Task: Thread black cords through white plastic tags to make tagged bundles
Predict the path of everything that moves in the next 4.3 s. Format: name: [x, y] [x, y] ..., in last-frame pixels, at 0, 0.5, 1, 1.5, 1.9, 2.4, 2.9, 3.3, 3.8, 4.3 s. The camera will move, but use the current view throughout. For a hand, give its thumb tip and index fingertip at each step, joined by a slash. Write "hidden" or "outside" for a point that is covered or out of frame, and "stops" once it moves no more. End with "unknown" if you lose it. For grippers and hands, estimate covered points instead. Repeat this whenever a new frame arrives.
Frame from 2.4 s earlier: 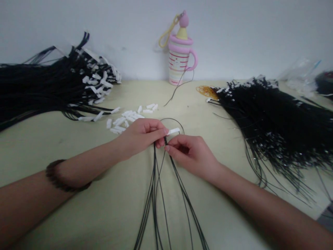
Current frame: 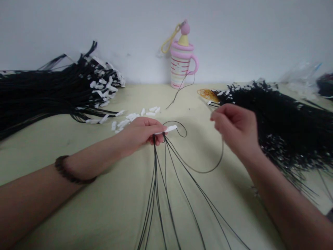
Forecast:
black cord bundle with white tag: [164, 138] [163, 135] [163, 134] [163, 134] [163, 136] [165, 144] [165, 143] [144, 125] [166, 144] [166, 141]
left hand: [168, 130]/[165, 136] [166, 126]/[164, 132] [166, 126]/[164, 132] [166, 126]/[164, 132] [167, 127]/[164, 134] [171, 137]/[167, 144] [170, 136]/[167, 143] [157, 116]/[151, 124] [172, 136]/[168, 142] [171, 133]/[168, 140]
right hand: [215, 115]/[215, 121] [189, 141]/[193, 150] [189, 139]/[192, 148] [186, 139]/[190, 149] [182, 142]/[185, 147] [182, 142]/[183, 149] [180, 141]/[180, 146] [180, 144]/[176, 146] [192, 130]/[191, 128] [168, 143]/[166, 151]

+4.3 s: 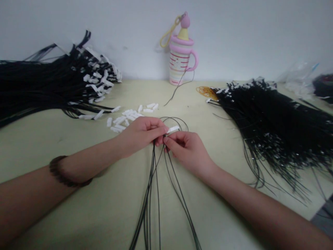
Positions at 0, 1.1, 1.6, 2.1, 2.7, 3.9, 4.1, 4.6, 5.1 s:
black cord bundle with white tag: [164, 139] [164, 138] [164, 137] [164, 138] [162, 134] [158, 131] stops
left hand: [169, 131]/[166, 138] [169, 130]/[165, 137] [168, 129]/[164, 136] [169, 130]/[165, 137] [166, 127]/[163, 134] [162, 123]/[159, 129] stops
right hand: [166, 141]/[164, 149] [160, 163]/[158, 163] [177, 147]/[180, 153] [167, 156]/[168, 152] [191, 145]/[186, 147] [186, 141]/[190, 151] stops

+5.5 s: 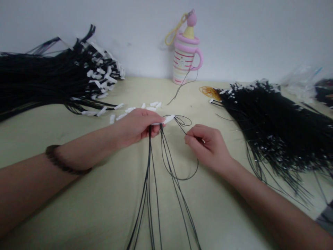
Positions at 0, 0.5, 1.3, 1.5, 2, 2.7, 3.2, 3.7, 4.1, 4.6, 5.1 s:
black cord bundle with white tag: [161, 129] [166, 139] [168, 135] [168, 135] [151, 115] [168, 139] [167, 136] [166, 133] [164, 130] stops
left hand: [165, 122]/[162, 128] [172, 132]/[167, 140] [173, 126]/[168, 136] [173, 126]/[167, 135] [161, 104]/[157, 113] [174, 131]/[168, 139] [171, 127]/[167, 134] [169, 125]/[164, 132] [167, 123]/[164, 128] stops
right hand: [188, 138]/[191, 147] [184, 140]/[182, 147] [185, 134]/[182, 141] [183, 134]/[181, 141] [182, 139]/[177, 139] [175, 147]/[176, 155] [178, 149]/[175, 144] [283, 79]/[276, 79] [194, 135]/[197, 146] [188, 143]/[196, 153] [187, 143]/[196, 153]

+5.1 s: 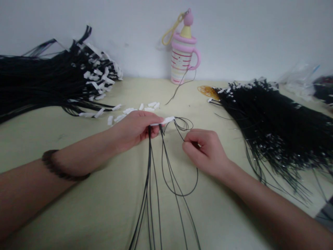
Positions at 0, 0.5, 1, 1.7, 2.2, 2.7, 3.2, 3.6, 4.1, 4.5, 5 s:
black cord bundle with white tag: [161, 129] [165, 140] [165, 140] [162, 143] [165, 138] [166, 138] [166, 139] [161, 129] stops
left hand: [165, 122]/[162, 128] [170, 130]/[167, 137] [171, 132]/[167, 140] [171, 134]/[164, 140] [170, 130]/[166, 136] [170, 130]/[166, 136] [170, 131]/[167, 137] [164, 121]/[163, 127] stops
right hand: [185, 143]/[194, 153] [183, 141]/[185, 147] [182, 141]/[179, 146] [195, 123]/[189, 112] [173, 151]/[176, 159] [171, 153]/[168, 156] [167, 154]/[168, 158] [222, 131]/[216, 130] [257, 86]/[254, 84] [187, 136]/[185, 142] [186, 137]/[186, 144]

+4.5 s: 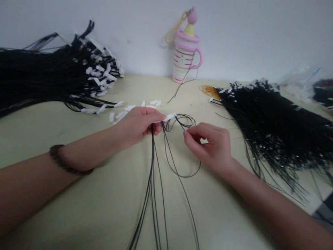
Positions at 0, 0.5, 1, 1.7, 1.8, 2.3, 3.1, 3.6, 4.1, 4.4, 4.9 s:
black cord bundle with white tag: [163, 126] [163, 126] [163, 127] [166, 136] [166, 136] [155, 128] [161, 130] [161, 131] [161, 128] stops
left hand: [167, 119]/[165, 125] [166, 119]/[164, 125] [167, 120]/[165, 127] [172, 129]/[168, 136] [171, 128]/[168, 135] [163, 115]/[159, 123] [166, 123]/[161, 131] [167, 124]/[162, 131] [165, 120]/[159, 127] stops
right hand: [189, 134]/[187, 140] [187, 135]/[187, 142] [185, 136]/[184, 142] [183, 138]/[181, 143] [182, 139]/[180, 143] [184, 131]/[182, 127] [177, 161]/[170, 160] [265, 86]/[260, 86] [184, 137]/[185, 144] stops

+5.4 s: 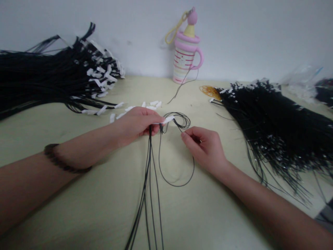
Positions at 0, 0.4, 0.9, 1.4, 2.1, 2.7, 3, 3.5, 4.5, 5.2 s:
black cord bundle with white tag: [161, 128] [162, 129] [163, 139] [163, 139] [159, 125] [165, 148] [165, 141] [164, 133] [161, 131] [162, 131]
left hand: [165, 121]/[160, 129] [166, 122]/[160, 130] [170, 132]/[165, 138] [170, 133]/[165, 139] [163, 116]/[159, 123] [173, 139]/[165, 147] [172, 135]/[166, 141] [169, 126]/[164, 134] [167, 121]/[164, 129] [167, 121]/[164, 129]
right hand: [185, 136]/[185, 144] [184, 135]/[183, 145] [181, 142]/[181, 145] [181, 142]/[178, 145] [183, 137]/[181, 135] [195, 128]/[192, 119] [185, 131]/[188, 138] [176, 143]/[175, 145] [156, 140]/[161, 149] [158, 147]/[156, 150]

